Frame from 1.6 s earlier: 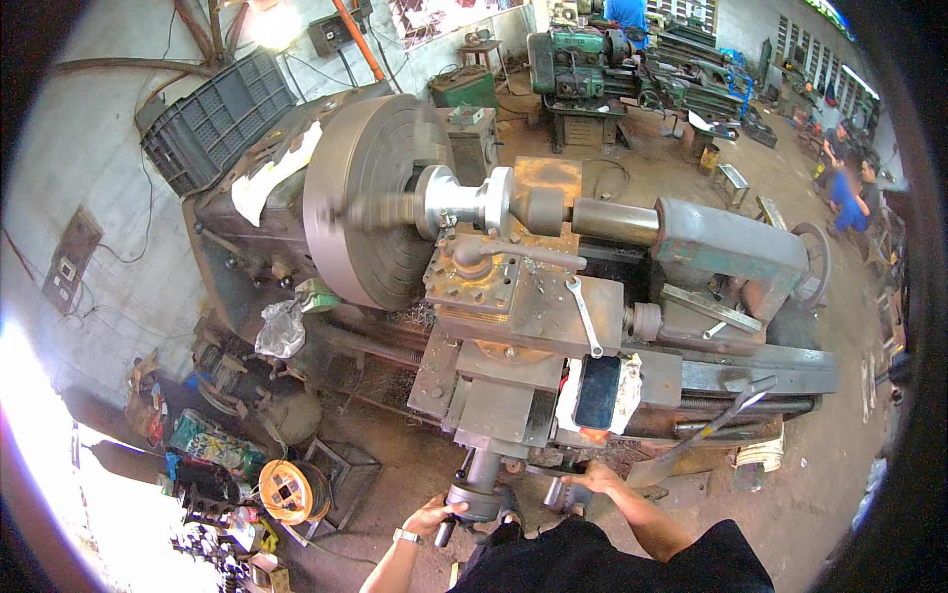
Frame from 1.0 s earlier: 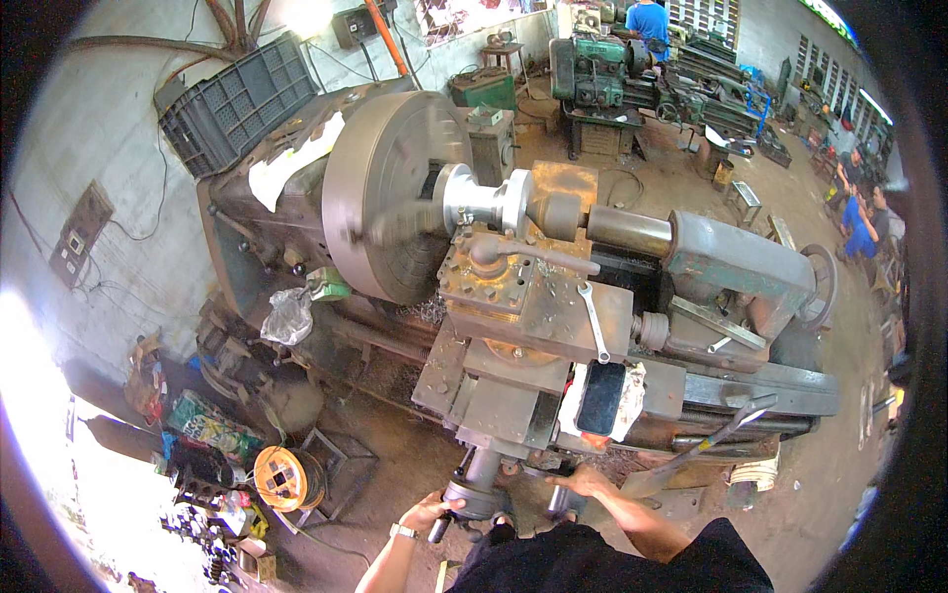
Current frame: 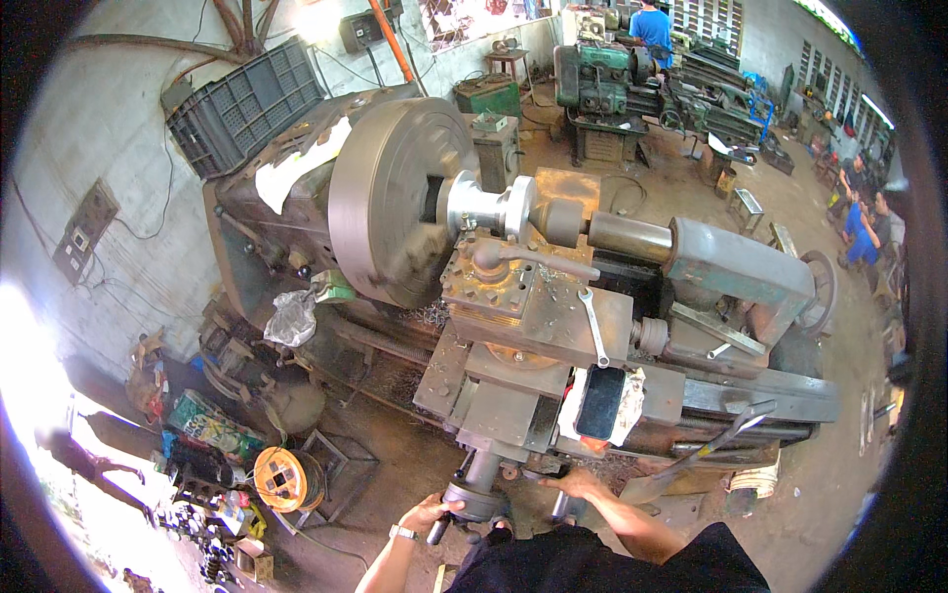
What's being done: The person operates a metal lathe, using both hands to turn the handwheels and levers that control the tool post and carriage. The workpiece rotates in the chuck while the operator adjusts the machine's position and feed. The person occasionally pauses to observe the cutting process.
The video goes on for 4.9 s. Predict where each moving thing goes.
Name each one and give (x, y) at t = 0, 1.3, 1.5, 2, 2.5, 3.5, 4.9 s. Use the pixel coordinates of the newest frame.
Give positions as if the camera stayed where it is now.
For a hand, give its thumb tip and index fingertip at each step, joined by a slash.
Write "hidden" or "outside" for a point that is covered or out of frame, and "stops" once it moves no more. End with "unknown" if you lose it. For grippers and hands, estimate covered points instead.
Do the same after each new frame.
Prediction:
left hand: (460, 506)/(461, 496) (482, 469)/(481, 470) (482, 468)/(481, 468) (482, 466)/(480, 467) (481, 466)/(479, 466) (482, 468)/(479, 468) (448, 475)/(449, 474)
right hand: (546, 486)/(570, 479) (553, 488)/(570, 479) (555, 488)/(571, 478) (556, 489)/(573, 478) (557, 487)/(577, 486) (562, 488)/(581, 486) (614, 494)/(617, 499)

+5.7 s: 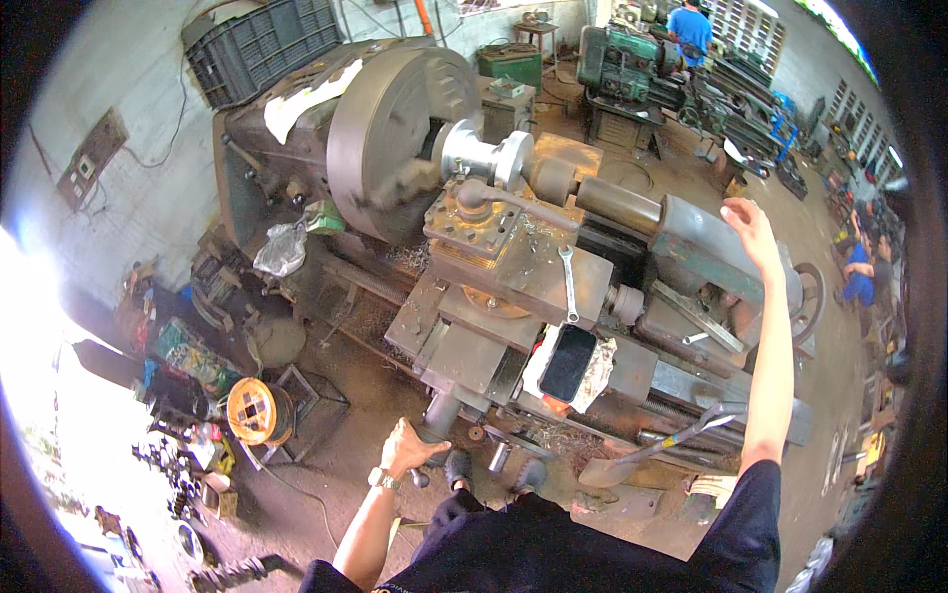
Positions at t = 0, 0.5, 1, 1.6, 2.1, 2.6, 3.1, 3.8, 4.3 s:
right hand: (724, 211)/(727, 207) (706, 203)/(718, 212) stops

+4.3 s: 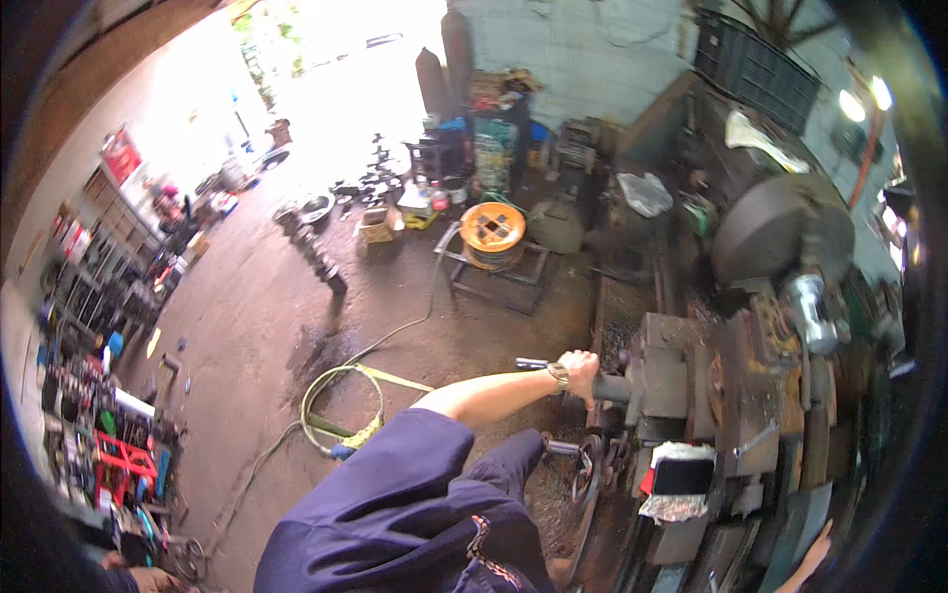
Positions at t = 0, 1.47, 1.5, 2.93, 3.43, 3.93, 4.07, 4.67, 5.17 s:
cross-slide handwheel with round dial and crank handle: (578, 380) (569, 380) (570, 382) (577, 385) (591, 380) (576, 383) (575, 384) (581, 382) (605, 369)
left hand: (587, 410)/(584, 363) (580, 411)/(579, 368) (580, 411)/(579, 366) (589, 412)/(587, 370) (598, 411)/(597, 368) (587, 414)/(587, 368) (587, 412)/(585, 370) (591, 414)/(589, 370) (622, 402)/(621, 370)

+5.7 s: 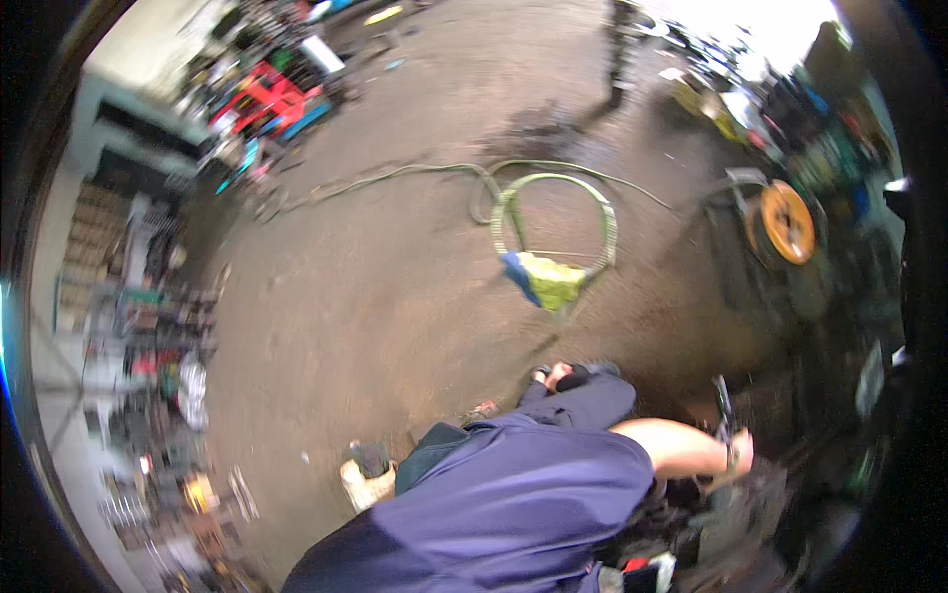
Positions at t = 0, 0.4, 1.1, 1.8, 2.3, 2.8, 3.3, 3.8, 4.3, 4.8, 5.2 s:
cross-slide handwheel with round dial and crank handle: (730, 452) (717, 444) (714, 435) stops
left hand: (706, 486)/(728, 466) (692, 473)/(729, 443) (696, 456)/(739, 428) stops

